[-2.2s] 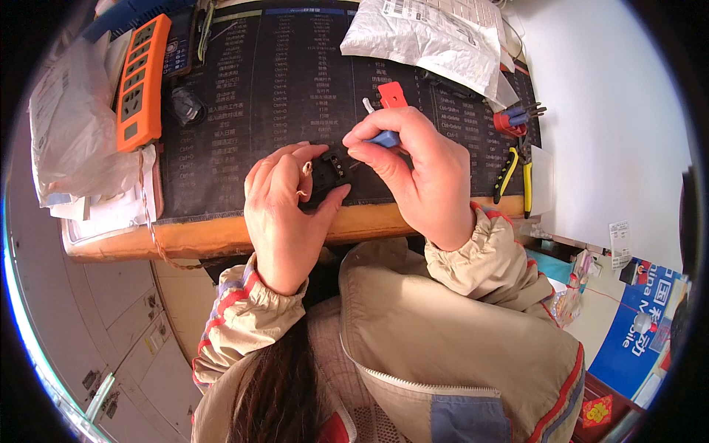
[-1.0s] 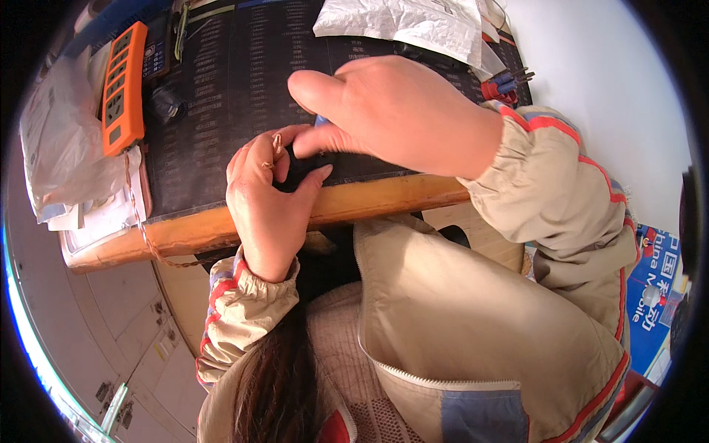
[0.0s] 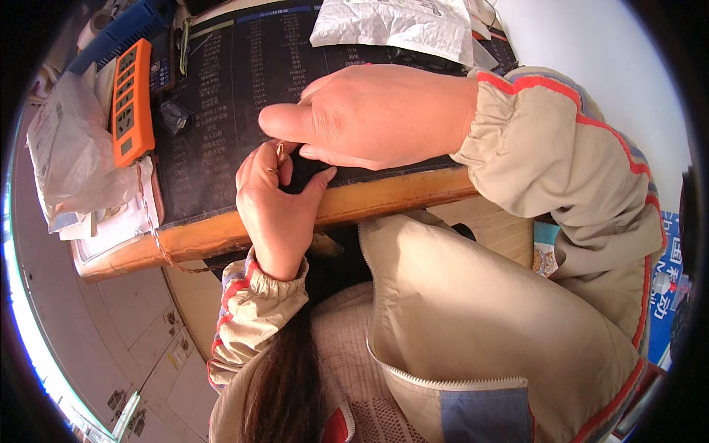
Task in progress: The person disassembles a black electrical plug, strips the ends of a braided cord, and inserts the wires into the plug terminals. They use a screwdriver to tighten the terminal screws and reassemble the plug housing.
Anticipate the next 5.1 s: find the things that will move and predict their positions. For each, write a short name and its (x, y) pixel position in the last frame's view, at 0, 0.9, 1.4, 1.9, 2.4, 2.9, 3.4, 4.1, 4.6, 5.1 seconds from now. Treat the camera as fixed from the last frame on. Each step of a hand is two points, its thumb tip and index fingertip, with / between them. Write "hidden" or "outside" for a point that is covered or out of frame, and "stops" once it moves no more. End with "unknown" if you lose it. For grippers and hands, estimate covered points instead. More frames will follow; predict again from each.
black electrical plug: (307, 169) (305, 167) (308, 164) (309, 162) (313, 161) (310, 159) (307, 158) (305, 160) (298, 148) (281, 115)
blue-handled screwdriver: hidden hidden hidden hidden (316, 129) (344, 113) (334, 106) (340, 122) (350, 106) (356, 82)
red and white braided cord: (158, 241) (161, 245) (161, 247) (161, 247) (166, 255) (162, 249) (161, 249) (157, 238) (157, 241) (160, 247)
left hand: (327, 173)/(298, 153) (324, 172)/(295, 153) (325, 172)/(296, 149) (325, 171)/(296, 150) (329, 173)/(301, 151) (323, 169)/(299, 145) (314, 180)/(300, 139) (303, 182)/(273, 190) (293, 166)/(263, 186) (263, 106)/(239, 139)
right hand: (312, 155)/(309, 128) (307, 156)/(296, 138) (302, 148)/(292, 131) (309, 148)/(290, 129) (308, 147)/(284, 133) (326, 135)/(323, 126) (335, 168)/(327, 134) (338, 169)/(327, 140) (339, 142)/(328, 117) (331, 112)/(321, 84)

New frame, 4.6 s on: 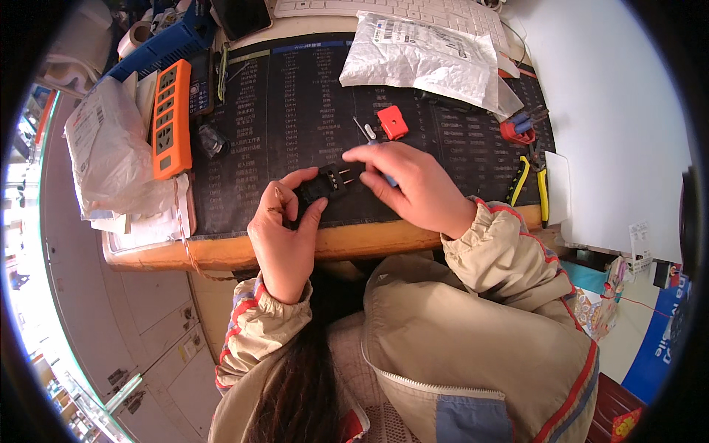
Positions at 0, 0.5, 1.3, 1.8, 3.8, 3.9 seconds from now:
black electrical plug: (322, 184) (310, 151) (311, 150) (333, 136) stops
blue-handled screwdriver: (374, 147) (381, 123) (348, 112) (366, 94) hidden hidden
red and white braided cord: (187, 250) (189, 255) (192, 255) (195, 256) (293, 249) (293, 242)
left hand: (318, 198)/(288, 215) (294, 139)/(270, 168) (280, 143)/(274, 159) (284, 149)/(277, 156) unknown
right hand: (362, 181)/(353, 156) (357, 152)/(348, 125) (342, 155)/(323, 125) (346, 119)/(349, 114) (467, 23)/(474, 23) (461, 30)/(470, 30)

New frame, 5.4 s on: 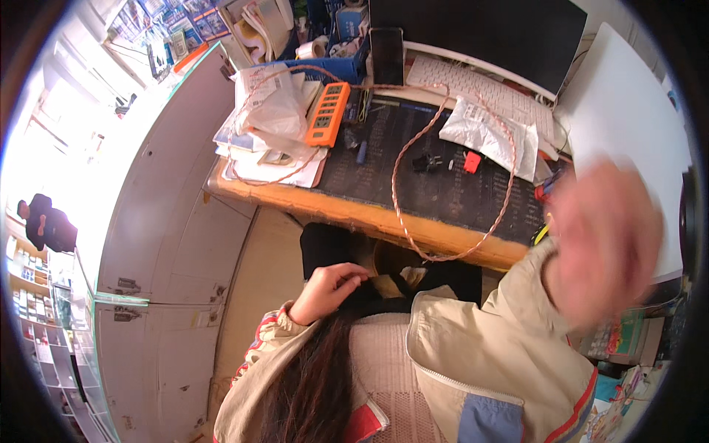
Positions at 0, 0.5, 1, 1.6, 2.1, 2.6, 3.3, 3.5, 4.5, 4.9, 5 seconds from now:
left hand: (359, 279)/(366, 271) (373, 300)/(380, 292) (348, 319)/(353, 314) outside (332, 396)/(328, 376) (329, 427)/(328, 426) (319, 335)/(316, 325) (327, 312)/(323, 299) (311, 336)/(300, 315) (316, 328)/(313, 311) (313, 327)/(311, 312)
right hand: (580, 224)/(564, 207) (631, 381)/(620, 417) (353, 318)/(345, 328) (369, 308)/(366, 308) (334, 363)/(328, 347) (337, 331)/(338, 325) (416, 302)/(416, 293) (403, 290)/(400, 284) (364, 301)/(356, 296) (350, 340)/(351, 338) (365, 345)/(364, 343)

